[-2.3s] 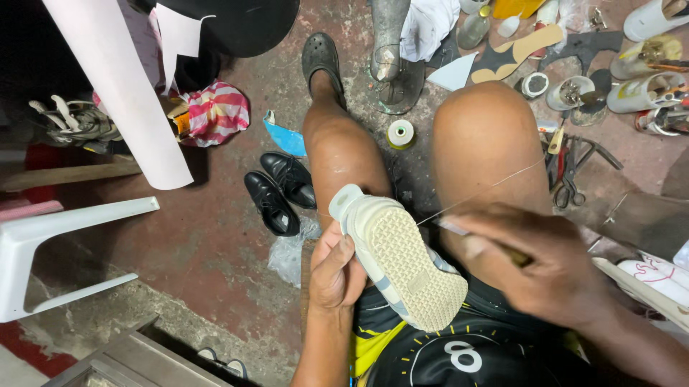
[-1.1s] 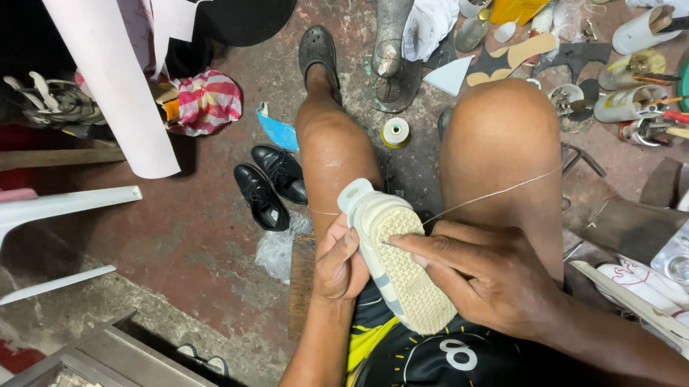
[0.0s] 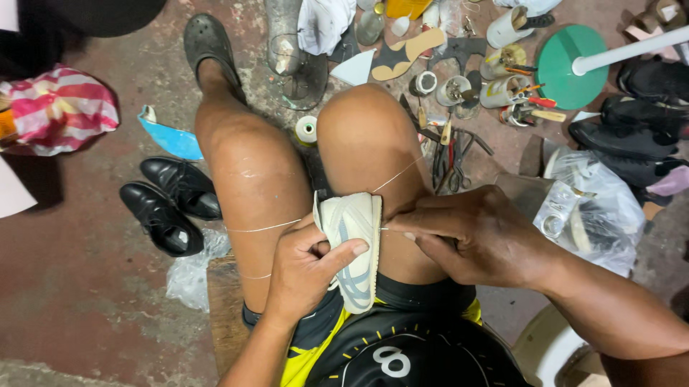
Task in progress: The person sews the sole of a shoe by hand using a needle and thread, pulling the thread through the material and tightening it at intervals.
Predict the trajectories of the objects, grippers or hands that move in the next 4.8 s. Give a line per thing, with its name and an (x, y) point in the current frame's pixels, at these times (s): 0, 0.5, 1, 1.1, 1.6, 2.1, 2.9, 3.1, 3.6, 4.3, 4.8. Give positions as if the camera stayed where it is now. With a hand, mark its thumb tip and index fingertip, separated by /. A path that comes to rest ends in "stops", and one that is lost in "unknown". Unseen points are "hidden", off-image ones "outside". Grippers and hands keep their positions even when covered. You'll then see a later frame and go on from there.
cream sneaker with grey stripes: (352, 245) (369, 241) (367, 241) (360, 246) (372, 247) (360, 257) (344, 253) (356, 257) (355, 256) (353, 215) (362, 240)
stitching awl: (415, 233) (422, 232) (431, 230) (436, 232) (443, 213) (431, 231) (407, 230) (401, 230) (460, 201) (448, 209) (392, 231)
white sewing thread: (396, 176) (396, 176) (396, 176) (396, 176) (327, 262) (408, 187) (388, 177) (394, 190) (399, 216) (414, 215) (334, 209)
left hand: (361, 248)/(360, 226) (382, 246)/(377, 226) (372, 251)/(366, 230) (323, 252)/(327, 250) (324, 271)/(309, 256) (325, 249)/(337, 256) (323, 255)/(331, 250) (342, 247)/(350, 247) (336, 251)/(345, 248) (408, 227)/(402, 219) (281, 222)/(276, 187)
right hand: (420, 237)/(391, 221) (423, 242)/(409, 228) (410, 238)/(407, 226) (413, 240)/(402, 228) (421, 225)/(408, 216) (421, 241)/(407, 232) (423, 252)/(400, 226) (401, 243)/(406, 212) (427, 209)/(458, 195) (429, 220)/(454, 210) (377, 235)/(375, 220)

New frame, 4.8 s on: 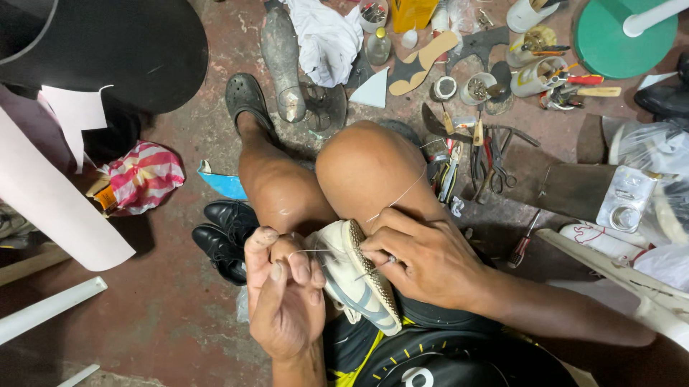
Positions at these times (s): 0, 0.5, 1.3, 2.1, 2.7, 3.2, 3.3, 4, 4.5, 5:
cream sneaker with grey stripes: (357, 274) (354, 273) (366, 270) (364, 264) (349, 273) (339, 271) (341, 277) (345, 273) (345, 269) (339, 267)
stitching awl: (390, 261) (398, 248) (451, 216) (585, 44) (422, 226) (383, 238) (384, 245) (389, 250) (395, 239) (372, 233)
white sewing thread: (321, 250) (314, 246) (359, 256) (411, 186) (383, 237) (296, 280) (279, 288) (364, 244) (367, 239) (385, 179)
left hand: (276, 267)/(272, 234) (278, 274)/(268, 242) (399, 276)/(338, 214) (402, 271)/(324, 200) (279, 287)/(266, 260) (271, 293)/(272, 317) (235, 297)/(236, 324) (319, 269)/(305, 286) (308, 277)/(308, 264) (324, 277)/(318, 282)
right hand: (376, 265)/(372, 251) (390, 245)/(367, 216) (419, 243)/(405, 197) (548, 64)/(569, 46) (415, 234)/(384, 202) (343, 273)/(340, 227) (345, 276)/(343, 231) (380, 298)/(357, 205) (381, 255)/(386, 234) (348, 246)/(360, 253)

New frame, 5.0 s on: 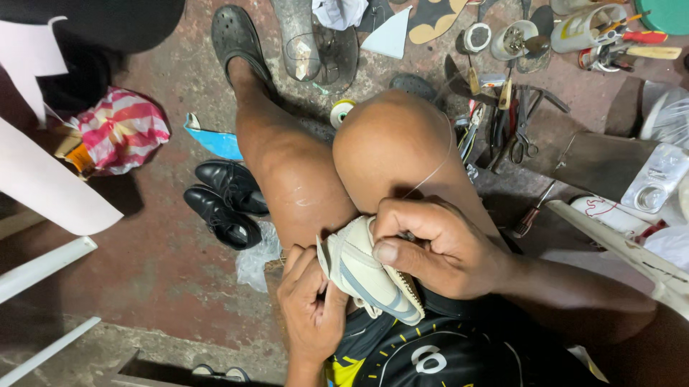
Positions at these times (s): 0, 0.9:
cream sneaker with grey stripes: (366, 269) (364, 286)
stitching awl: (407, 235) (522, 169)
white sewing thread: (431, 177) (441, 225)
left hand: (346, 272)/(339, 277) (322, 282)/(336, 250)
right hand: (379, 251)/(391, 257) (523, 191)/(500, 184)

